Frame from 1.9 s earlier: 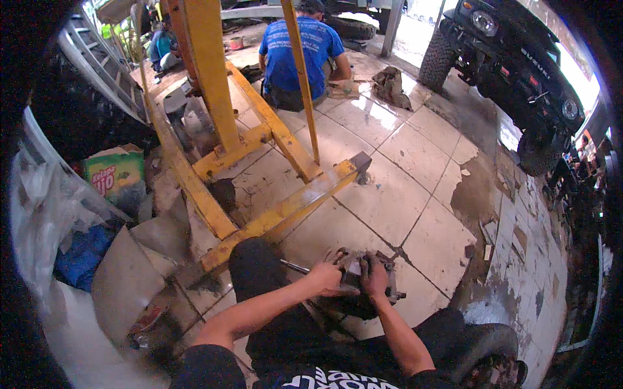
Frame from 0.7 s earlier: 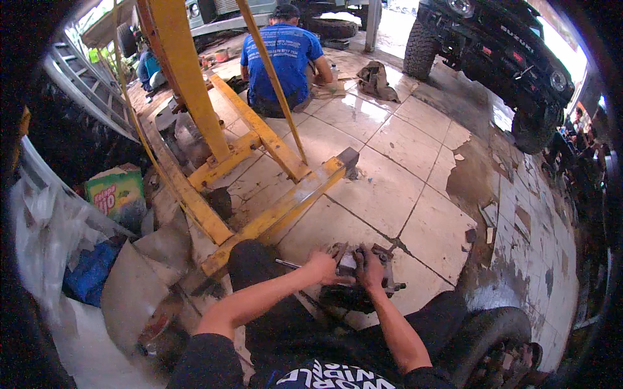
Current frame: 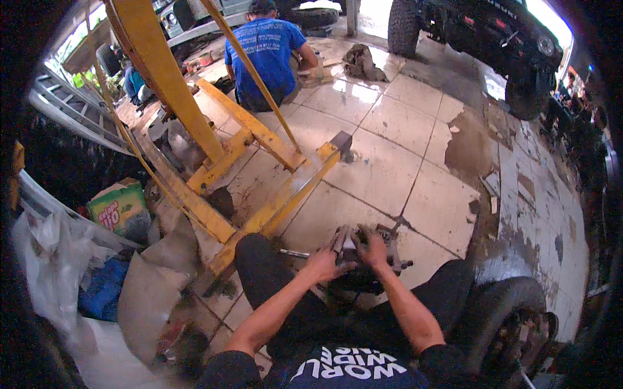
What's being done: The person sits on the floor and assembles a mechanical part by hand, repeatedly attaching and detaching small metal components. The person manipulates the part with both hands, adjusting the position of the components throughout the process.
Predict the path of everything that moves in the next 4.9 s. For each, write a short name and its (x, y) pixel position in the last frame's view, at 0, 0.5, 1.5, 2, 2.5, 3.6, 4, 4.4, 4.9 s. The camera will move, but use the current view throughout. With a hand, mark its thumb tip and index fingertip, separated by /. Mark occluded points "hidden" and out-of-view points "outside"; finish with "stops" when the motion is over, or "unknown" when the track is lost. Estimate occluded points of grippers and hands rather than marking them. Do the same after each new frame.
left hand: (354, 265)/(341, 230) (343, 271)/(336, 245) (352, 247)/(341, 238) (353, 255)/(337, 232) (345, 249)/(340, 231) (355, 258)/(349, 221) (358, 269)/(355, 227) (357, 269)/(348, 227) (355, 256)/(342, 223)
right hand: (355, 236)/(360, 226) (337, 236)/(348, 244) (352, 239)/(356, 237) (358, 237)/(373, 222) stops

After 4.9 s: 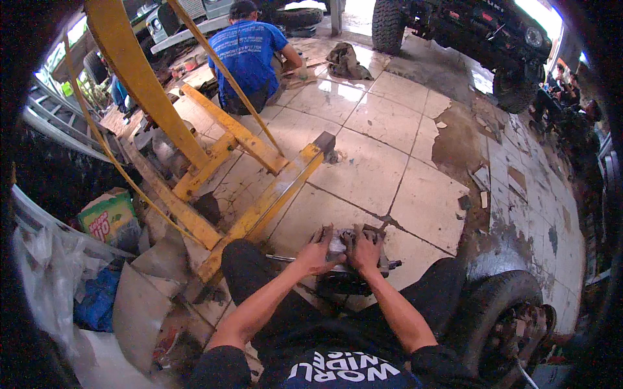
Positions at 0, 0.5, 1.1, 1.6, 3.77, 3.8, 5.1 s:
left hand: (344, 257)/(331, 224) (342, 253)/(329, 237) (343, 252)/(325, 247) (343, 251)/(328, 232) (344, 250)/(329, 229) (346, 247)/(330, 227) (343, 249)/(324, 236)

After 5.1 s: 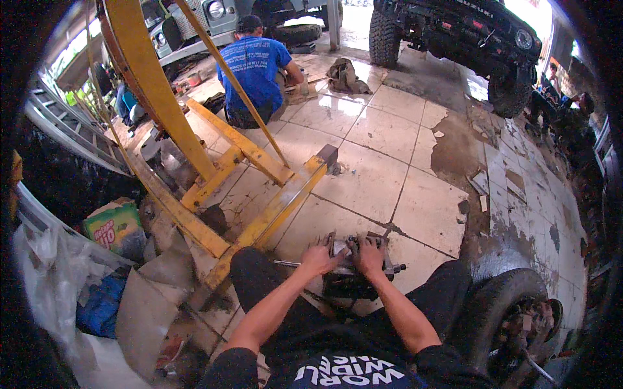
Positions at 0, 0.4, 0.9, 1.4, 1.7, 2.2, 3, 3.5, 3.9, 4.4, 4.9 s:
small piece of sandpaper: hidden hidden hidden hidden hidden (333, 258) (330, 255) (310, 237) (330, 242) (310, 230) (325, 235)
left hand: (348, 254)/(329, 244) (345, 268)/(332, 236) (347, 266)/(334, 236) (344, 265)/(330, 247) (334, 263)/(330, 254) (342, 259)/(335, 250) (334, 258)/(333, 254) (311, 242)/(305, 242) (334, 247)/(329, 245) (316, 242)/(309, 242) (329, 238)/(320, 240)
right hand: (351, 245)/(360, 235) (353, 244)/(361, 235) (354, 243)/(360, 234) (355, 245)/(362, 235) (354, 245)/(361, 234) (355, 244)/(361, 236) (357, 242)/(362, 235) (358, 243)/(363, 236) (357, 244)/(363, 234) (355, 245)/(363, 236) (362, 239)/(367, 232)

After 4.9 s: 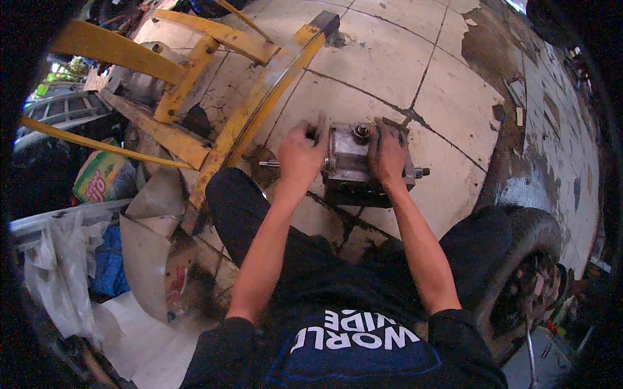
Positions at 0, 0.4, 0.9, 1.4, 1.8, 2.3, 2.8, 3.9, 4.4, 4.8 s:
small piece of sandpaper: (321, 126) (355, 130) hidden hidden hidden hidden hidden hidden hidden hidden
left hand: (326, 131)/(314, 132) (354, 152)/(348, 131) (360, 148)/(347, 118) (373, 133)/(340, 110) (375, 135)/(337, 112) (384, 157)/(349, 112) (379, 157)/(349, 113) (380, 147)/(348, 108) (383, 153)/(346, 112) (377, 156)/(351, 108)
right hand: (373, 131)/(380, 121) (373, 131)/(379, 120) (373, 130)/(379, 119) (376, 129)/(383, 115) (381, 133)/(397, 122) (380, 133)/(401, 120) (381, 131)/(401, 122) stops

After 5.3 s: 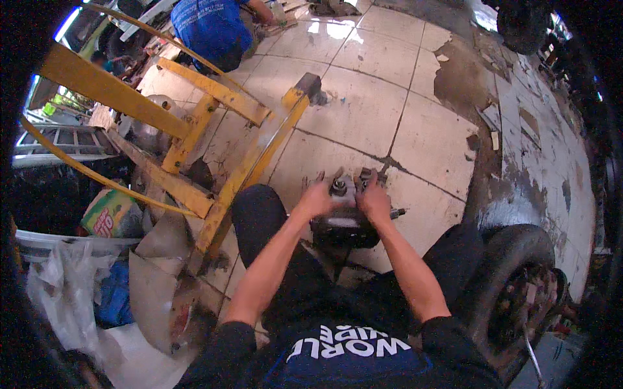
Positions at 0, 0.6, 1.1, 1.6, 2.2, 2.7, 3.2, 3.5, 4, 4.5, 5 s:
left hand: (351, 207)/(335, 170) (356, 208)/(335, 168) (367, 196)/(328, 177) (359, 176)/(323, 168) (335, 173)/(339, 172) (347, 191)/(336, 174) (353, 188)/(335, 173) (350, 189)/(331, 170) (345, 189)/(328, 169) (350, 192)/(332, 166) (352, 192)/(333, 163)
right hand: (353, 183)/(374, 172) (354, 181)/(375, 173) (359, 183)/(376, 172) (359, 185)/(375, 174) (358, 182)/(375, 172) (359, 185)/(376, 173) (359, 184)/(375, 174) (361, 182)/(375, 174) (385, 173)/(389, 169) (389, 182)/(397, 174) (382, 183)/(393, 174)

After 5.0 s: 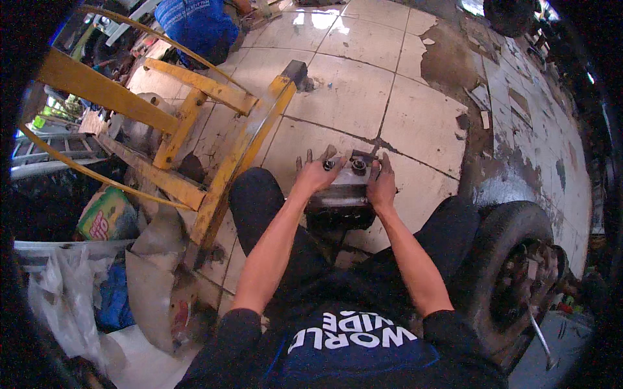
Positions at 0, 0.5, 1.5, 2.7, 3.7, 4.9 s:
left hand: (346, 172)/(325, 145) (351, 182)/(326, 152) (350, 174)/(336, 153) (345, 181)/(332, 163) (348, 183)/(333, 152) (351, 182)/(331, 150)

